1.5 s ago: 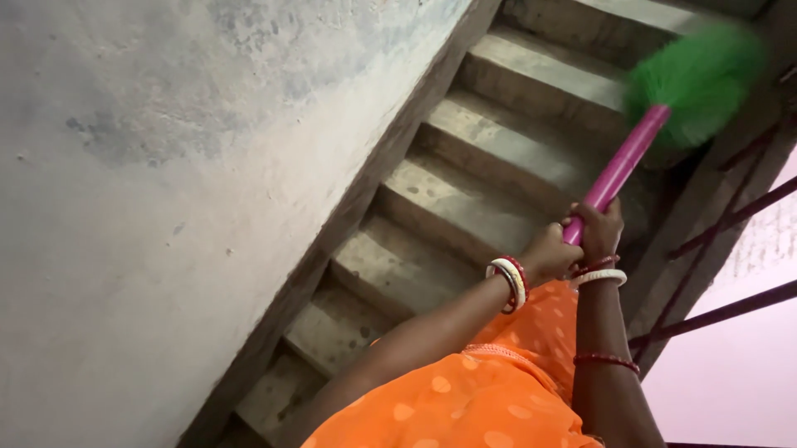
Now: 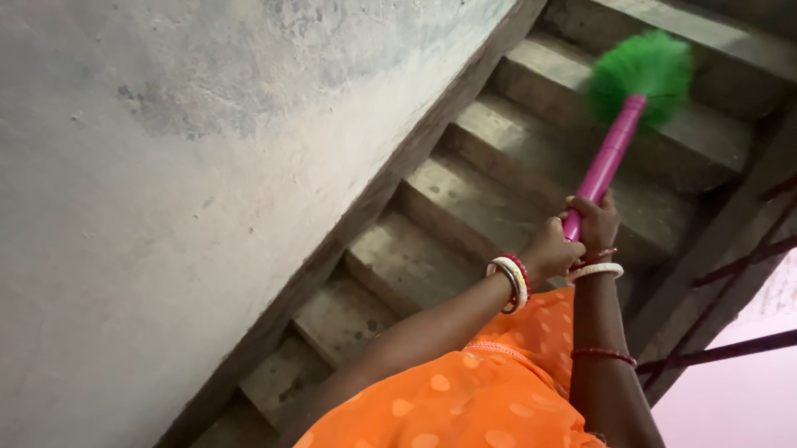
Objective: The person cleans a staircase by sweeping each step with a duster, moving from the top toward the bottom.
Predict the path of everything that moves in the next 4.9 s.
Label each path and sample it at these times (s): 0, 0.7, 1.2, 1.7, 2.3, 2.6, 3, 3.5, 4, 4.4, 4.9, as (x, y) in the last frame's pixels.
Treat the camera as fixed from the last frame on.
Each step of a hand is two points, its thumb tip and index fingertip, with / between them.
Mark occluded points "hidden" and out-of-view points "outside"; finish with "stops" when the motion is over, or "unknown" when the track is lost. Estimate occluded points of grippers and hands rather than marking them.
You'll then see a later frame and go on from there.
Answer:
green duster with pink handle: (626, 122) (633, 164) (539, 123) (623, 111) (653, 186) (617, 171) (556, 141) (637, 150) (618, 164) (568, 130) (650, 122)
left hand: (577, 247)/(581, 236) (589, 265)/(589, 265) (550, 232)/(547, 218) (573, 234)/(576, 220) (593, 276)/(595, 274) (576, 265)/(576, 268) (559, 256)/(552, 237) (596, 258)/(597, 250) (586, 255)/(588, 255) (564, 227)/(564, 225) (615, 246)/(619, 232)
right hand: (572, 199)/(586, 185) (577, 227)/(585, 221) (525, 193)/(528, 186) (570, 187)/(585, 168) (588, 238)/(595, 236) (567, 228)/(572, 221) (539, 213)/(544, 198) (589, 212)/(596, 204) (571, 223)/(573, 222) (543, 190)/(547, 185) (603, 198)/(610, 192)

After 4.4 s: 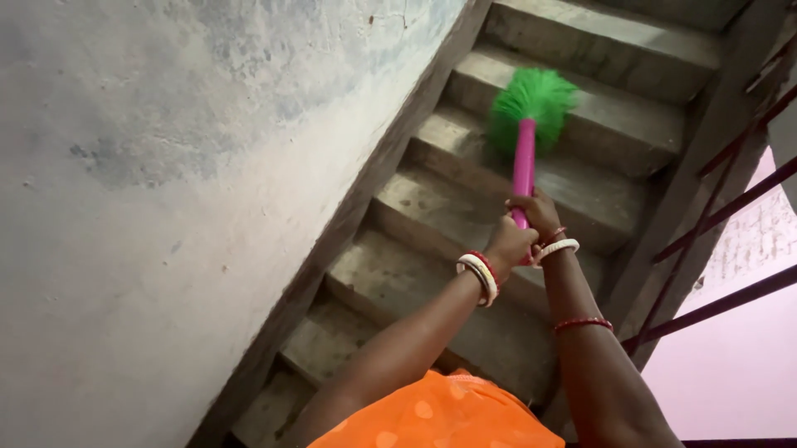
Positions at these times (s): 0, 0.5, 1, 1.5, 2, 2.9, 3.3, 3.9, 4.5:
green duster with pink handle: (526, 141) (598, 128) (630, 148) (569, 116) (588, 90) (620, 136) (572, 123) (632, 133) (553, 148)
left hand: (535, 234)/(535, 232) (585, 250)/(586, 235) (638, 208)/(638, 214) (592, 197)/(593, 196) (649, 186)/(629, 176) (634, 207)/(634, 210) (616, 216)/(615, 218) (649, 219)/(649, 223) (601, 249)/(597, 245)
right hand: (510, 199)/(514, 194) (567, 202)/(573, 195) (607, 172)/(603, 183) (564, 172)/(565, 171) (595, 165)/(597, 165) (597, 179)/(598, 186) (568, 188)/(571, 187) (604, 186)/(605, 184) (551, 216)/(552, 206)

